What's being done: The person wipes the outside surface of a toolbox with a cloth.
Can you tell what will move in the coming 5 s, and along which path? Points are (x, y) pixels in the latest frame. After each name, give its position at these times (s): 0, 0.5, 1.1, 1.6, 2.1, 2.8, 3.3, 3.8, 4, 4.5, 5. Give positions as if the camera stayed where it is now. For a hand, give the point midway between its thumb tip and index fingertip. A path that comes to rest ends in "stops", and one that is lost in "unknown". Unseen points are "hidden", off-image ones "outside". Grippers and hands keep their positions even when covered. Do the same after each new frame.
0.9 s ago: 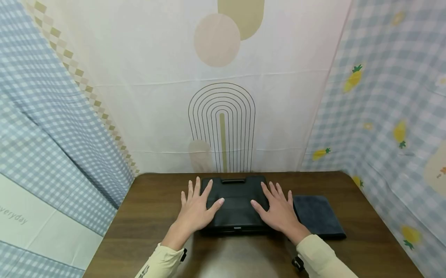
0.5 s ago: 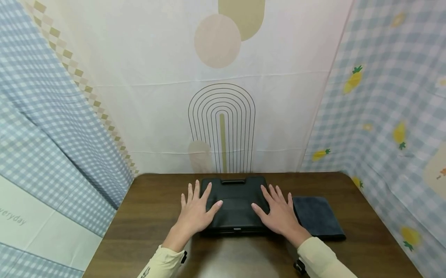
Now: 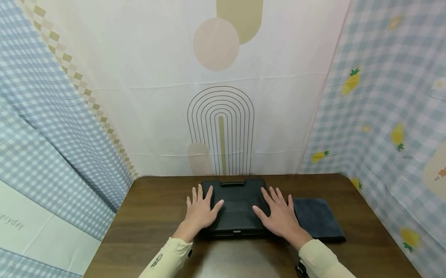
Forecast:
dark gray folded cloth: (317, 219) (317, 219) (317, 219) (317, 219) (317, 219) (316, 219) (317, 221) (315, 219) (312, 213) (300, 191) (284, 187)

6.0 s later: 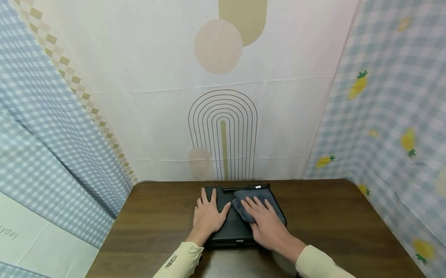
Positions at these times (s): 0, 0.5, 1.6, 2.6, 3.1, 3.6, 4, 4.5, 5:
dark gray folded cloth: (258, 208) (258, 212) (259, 198) (253, 197) (254, 208) (260, 221) (260, 220) (260, 206) (254, 197)
right hand: (245, 211) (243, 216) (246, 194) (237, 195) (237, 209) (242, 225) (245, 221) (245, 205) (240, 195)

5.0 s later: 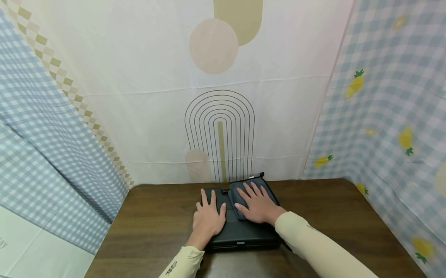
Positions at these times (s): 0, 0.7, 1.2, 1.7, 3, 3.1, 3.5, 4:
dark gray folded cloth: (253, 198) (251, 193) (253, 189) (254, 190) (261, 188) (262, 189) (266, 197) (274, 221)
right hand: (238, 197) (237, 189) (242, 183) (243, 182) (261, 179) (262, 181) (268, 190) (276, 213)

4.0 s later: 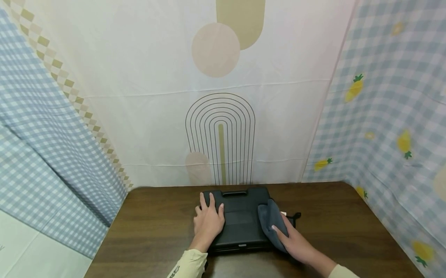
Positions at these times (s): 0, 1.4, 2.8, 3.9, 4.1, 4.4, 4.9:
dark gray folded cloth: (274, 225) (276, 237) (252, 227) (254, 202) (256, 203) (258, 203) (263, 204)
right hand: (276, 216) (266, 231) (234, 217) (241, 194) unknown

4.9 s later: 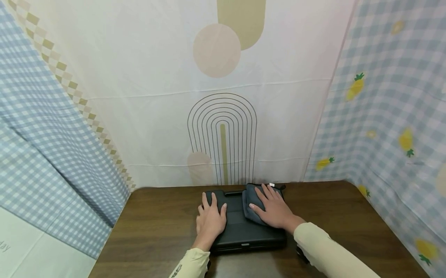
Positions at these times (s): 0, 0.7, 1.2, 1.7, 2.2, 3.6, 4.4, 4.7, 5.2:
dark gray folded cloth: (265, 204) (270, 228) (270, 230) (257, 229) hidden (251, 195) (259, 193) (266, 193) (267, 196)
right hand: (255, 196) (257, 219) (255, 219) (241, 220) unknown

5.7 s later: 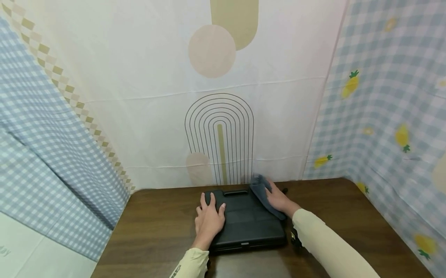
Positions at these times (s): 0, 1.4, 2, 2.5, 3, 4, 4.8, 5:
dark gray folded cloth: (267, 197) (278, 229) (274, 231) (265, 233) (265, 233) (255, 204) (256, 201) (261, 202)
right hand: (267, 183) (276, 210) (262, 225) (250, 230) (249, 225) (241, 195) (245, 191) (249, 193)

